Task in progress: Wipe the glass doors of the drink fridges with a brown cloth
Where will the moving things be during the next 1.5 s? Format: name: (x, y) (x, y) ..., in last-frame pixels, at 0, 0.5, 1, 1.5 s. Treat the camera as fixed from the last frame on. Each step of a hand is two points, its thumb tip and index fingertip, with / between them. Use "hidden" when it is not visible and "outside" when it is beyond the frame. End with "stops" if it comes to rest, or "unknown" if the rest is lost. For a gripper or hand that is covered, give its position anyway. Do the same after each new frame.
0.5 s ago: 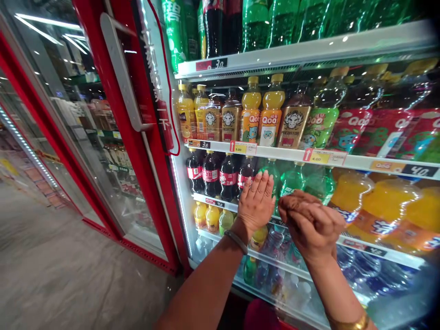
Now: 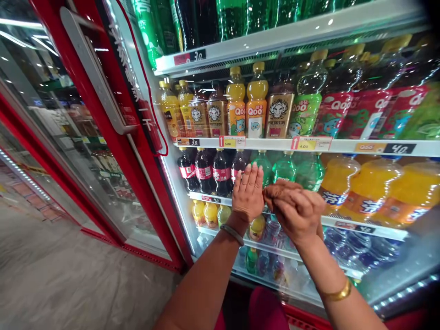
brown cloth: (278, 192) (290, 189) (291, 182) (303, 168)
right hand: (275, 201)/(278, 202) (287, 199)/(292, 200) (288, 193)/(293, 194) (297, 184)/(302, 179)

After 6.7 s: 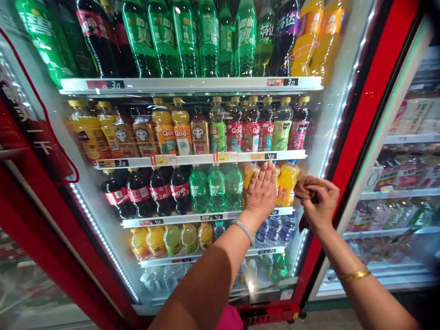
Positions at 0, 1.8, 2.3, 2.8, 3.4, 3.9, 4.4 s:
brown cloth: (307, 189) (311, 184) (297, 199) (284, 214) (257, 200) (239, 198) hidden
left hand: (274, 185)/(275, 166) (265, 207)/(269, 190) (264, 212)/(266, 197) (245, 220)/(245, 204) (217, 215)/(215, 198) (212, 215)/(212, 201) (194, 217)/(192, 203)

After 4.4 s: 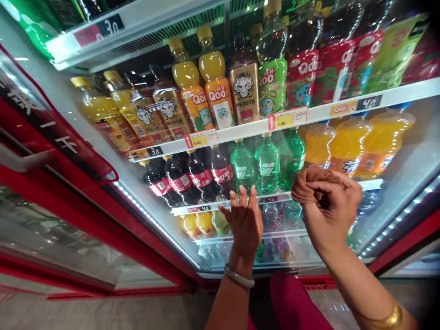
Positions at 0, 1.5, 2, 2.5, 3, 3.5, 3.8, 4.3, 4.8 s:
brown cloth: hidden hidden (219, 218) (200, 217) (193, 215) (201, 235) (199, 236) (207, 228) (232, 224)
left hand: (250, 204)/(250, 189) (206, 217)/(195, 201) (193, 221)/(185, 205) (179, 228)/(171, 211) (174, 232)/(169, 210) (183, 241)/(181, 216) (192, 237)/(185, 216) (208, 235)/(203, 217) (210, 236)/(202, 217)

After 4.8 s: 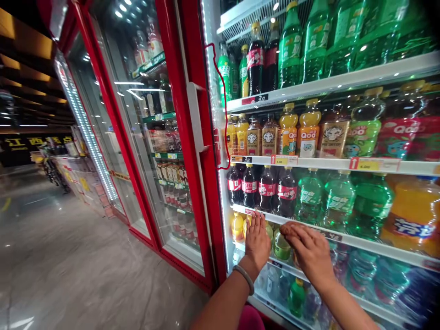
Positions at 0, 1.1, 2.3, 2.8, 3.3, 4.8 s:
brown cloth: (289, 229) (216, 156) (193, 110) (189, 69) (179, 12) outside
left hand: (262, 233)/(262, 214) (217, 177)/(211, 162) (195, 131)/(190, 111) (192, 88)/(182, 65) (186, 39)/(174, 11) outside
right hand: (294, 241)/(287, 234) (219, 168)/(212, 159) (192, 115)/(189, 113) (191, 75)/(187, 69) (183, 28)/(174, 5) outside

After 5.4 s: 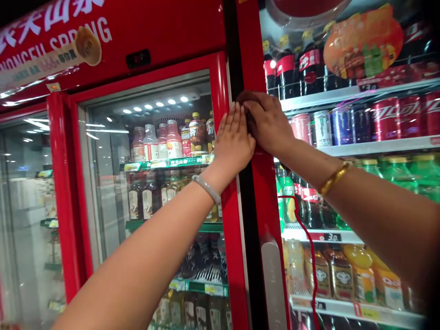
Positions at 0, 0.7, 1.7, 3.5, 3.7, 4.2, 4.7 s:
brown cloth: (246, 102) (262, 225) (281, 319) hidden hidden hidden hidden
left hand: (247, 134)/(243, 107) (267, 254)/(258, 222) outside unknown
right hand: (246, 112)/(243, 102) (271, 246)/(258, 230) outside unknown

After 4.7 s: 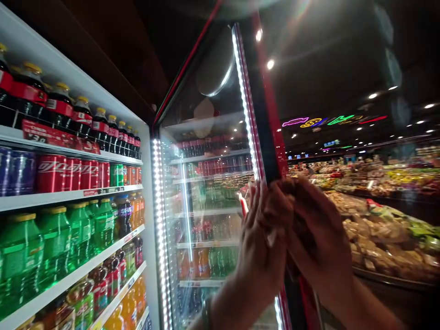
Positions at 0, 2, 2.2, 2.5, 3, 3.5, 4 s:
brown cloth: (282, 198) (249, 126) (244, 130) (238, 135) (225, 133) (213, 140) (203, 148)
red-framed glass door of the Coca-Cola fridge: (213, 225) (212, 210) stops
left hand: (279, 236)/(272, 201) (244, 132)/(247, 114) (236, 130)/(233, 113) (230, 135)/(230, 119) (220, 141)/(219, 126) (211, 144)/(209, 131) (203, 152)/(203, 140)
right hand: (288, 229)/(285, 201) (258, 139)/(246, 119) unknown

